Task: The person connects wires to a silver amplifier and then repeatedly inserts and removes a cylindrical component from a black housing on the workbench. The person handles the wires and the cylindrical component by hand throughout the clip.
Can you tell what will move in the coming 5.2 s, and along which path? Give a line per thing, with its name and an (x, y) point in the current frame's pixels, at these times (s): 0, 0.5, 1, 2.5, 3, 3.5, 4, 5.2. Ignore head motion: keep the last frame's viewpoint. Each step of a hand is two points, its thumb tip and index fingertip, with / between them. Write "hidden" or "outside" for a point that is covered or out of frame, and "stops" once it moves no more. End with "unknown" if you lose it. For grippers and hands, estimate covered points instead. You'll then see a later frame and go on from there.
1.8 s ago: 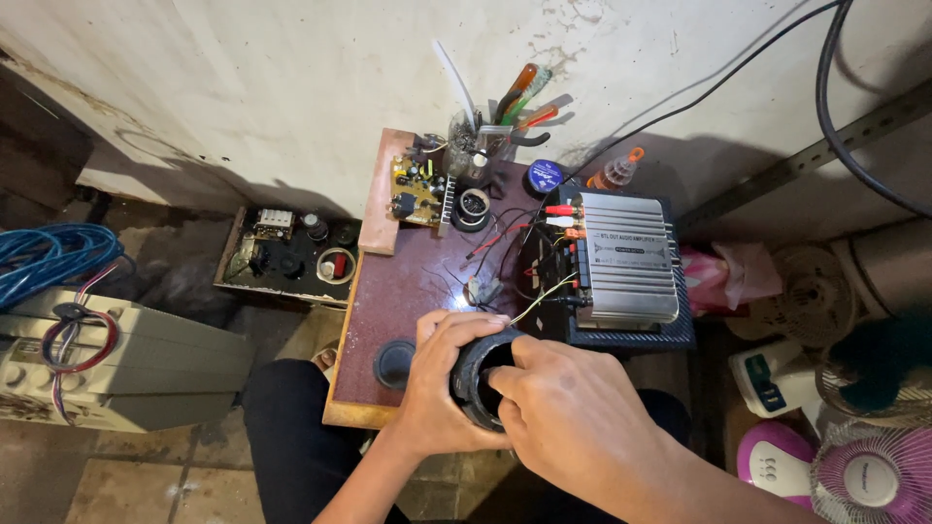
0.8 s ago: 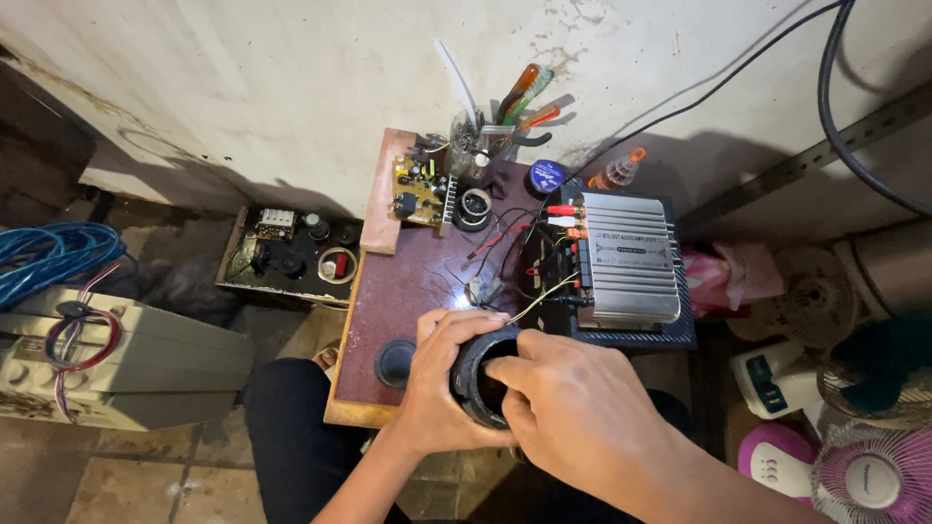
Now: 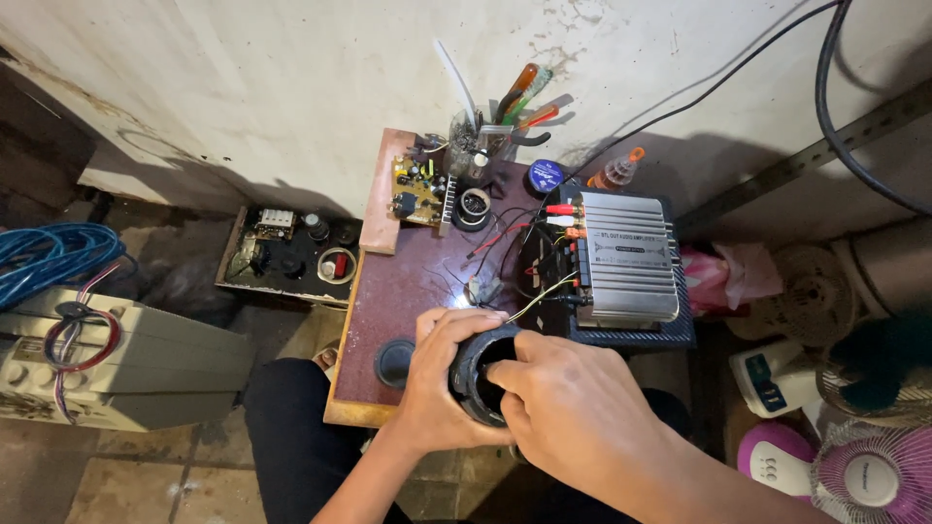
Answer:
left hand: (531, 422)/(495, 323) (532, 424)/(496, 323) (539, 449)/(499, 321) (544, 435)/(502, 324) (545, 438)/(500, 322) (540, 431)/(501, 323) (544, 443)/(502, 322) (546, 445)/(499, 321)
right hand: (513, 390)/(509, 394) (518, 389)/(508, 394) (572, 373)/(538, 365) (537, 400)/(529, 406) (537, 396)/(518, 397) (530, 397)/(511, 392) (534, 397)/(510, 389) (515, 379)/(520, 388)

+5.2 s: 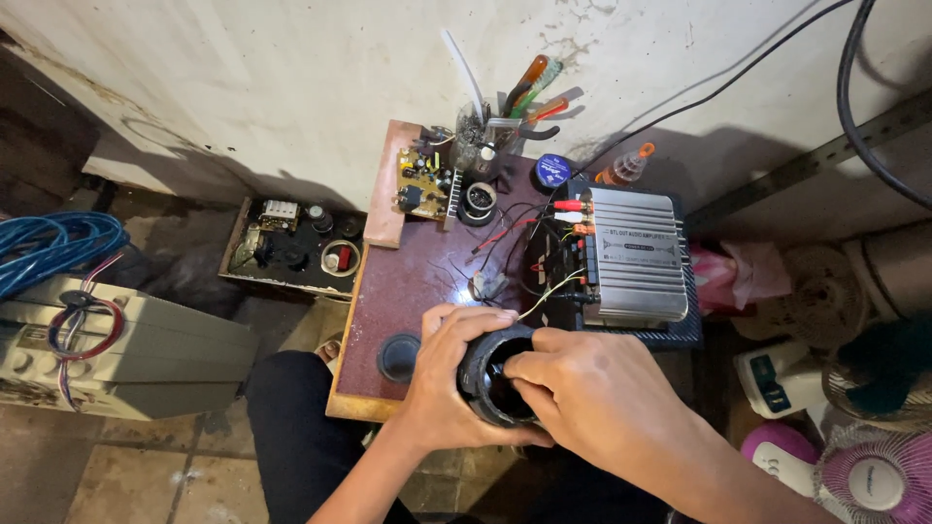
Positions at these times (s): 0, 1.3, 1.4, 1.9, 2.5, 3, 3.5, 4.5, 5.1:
black cylindrical speaker housing: (504, 376) (490, 347) (489, 349) (494, 349) (493, 345) (490, 348) stops
left hand: (552, 445)/(506, 319) (523, 418)/(488, 295) (506, 411)/(476, 280) (513, 343)/(491, 345) (500, 335)/(485, 341) (479, 332)/(463, 336) (464, 329)/(465, 337) (435, 318)/(465, 315) (416, 339)/(429, 321)
right hand: (521, 378)/(525, 386) (576, 353)/(568, 340) (581, 359)/(571, 347) (580, 337)/(581, 317) (522, 300)/(526, 297) (518, 300)/(533, 298) (521, 299)/(533, 299) (522, 301)/(537, 298) (525, 306)/(530, 296)

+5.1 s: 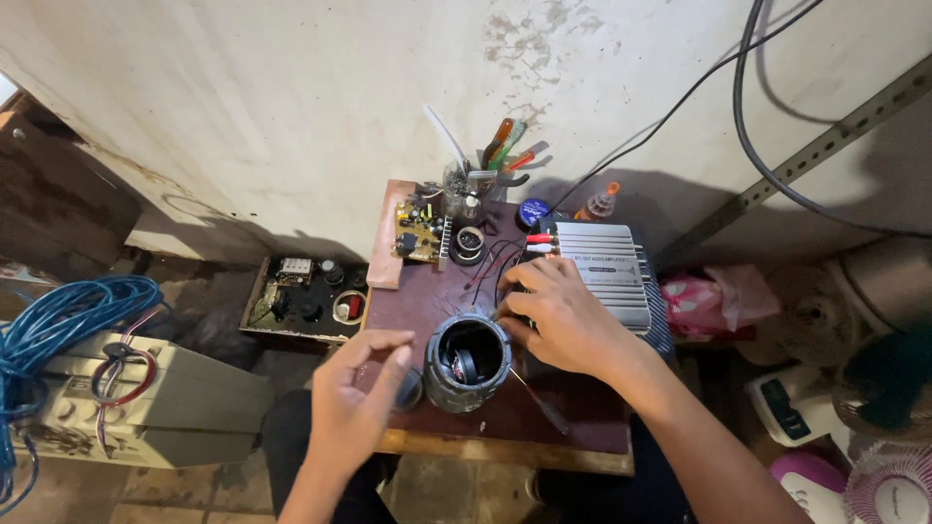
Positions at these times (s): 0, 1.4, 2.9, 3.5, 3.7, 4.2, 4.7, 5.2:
left hand: (402, 353)/(415, 339) (473, 395)/(419, 320) (473, 394)/(419, 325) (473, 394)/(419, 325) (474, 396)/(418, 325) (490, 415)/(445, 307) (514, 411)/(458, 323) (509, 406)/(455, 324)
right hand: (504, 326)/(508, 318) (451, 332)/(463, 346) (477, 358)/(491, 354) (485, 360)/(495, 361) (486, 357)/(494, 359) (484, 360)/(488, 359) (520, 376)/(508, 341) (450, 451)/(470, 358)

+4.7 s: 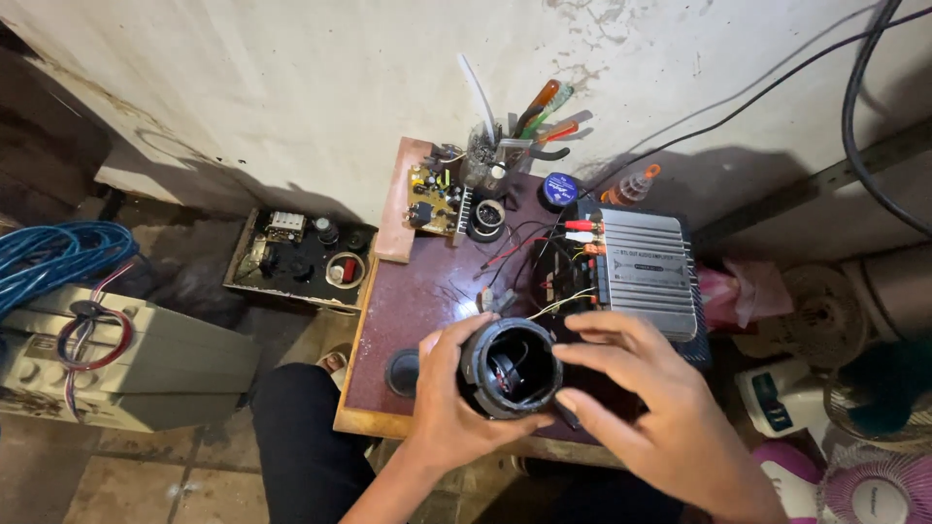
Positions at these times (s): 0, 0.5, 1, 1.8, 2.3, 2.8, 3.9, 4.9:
right hand: (569, 395)/(557, 354) (483, 472)/(505, 364) (478, 460)/(505, 368) (557, 356)/(540, 346) (530, 373)/(519, 373) (536, 371)/(526, 381) (518, 375)/(514, 378) (533, 369)/(523, 372)

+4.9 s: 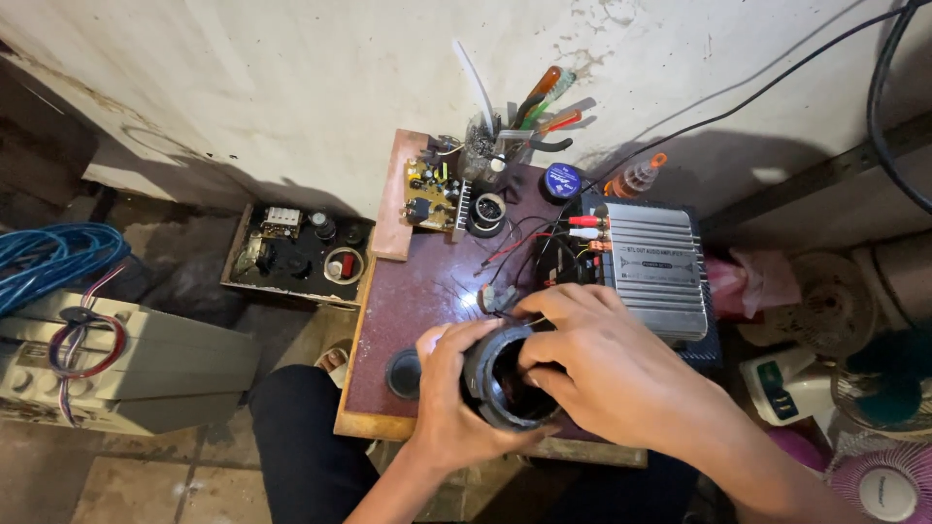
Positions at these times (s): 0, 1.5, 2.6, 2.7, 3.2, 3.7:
black cylindrical speaker housing: (511, 376) (526, 378) stops
left hand: (555, 426)/(492, 325) (548, 407)/(499, 333) (551, 407)/(509, 335) (548, 406)/(509, 334) (547, 403)/(506, 333) (548, 411)/(504, 333)
right hand: (536, 375)/(526, 377) (589, 446)/(576, 412) (542, 486)/(559, 401) (538, 489)/(551, 401) (534, 492)/(541, 403) (524, 499)/(532, 406)

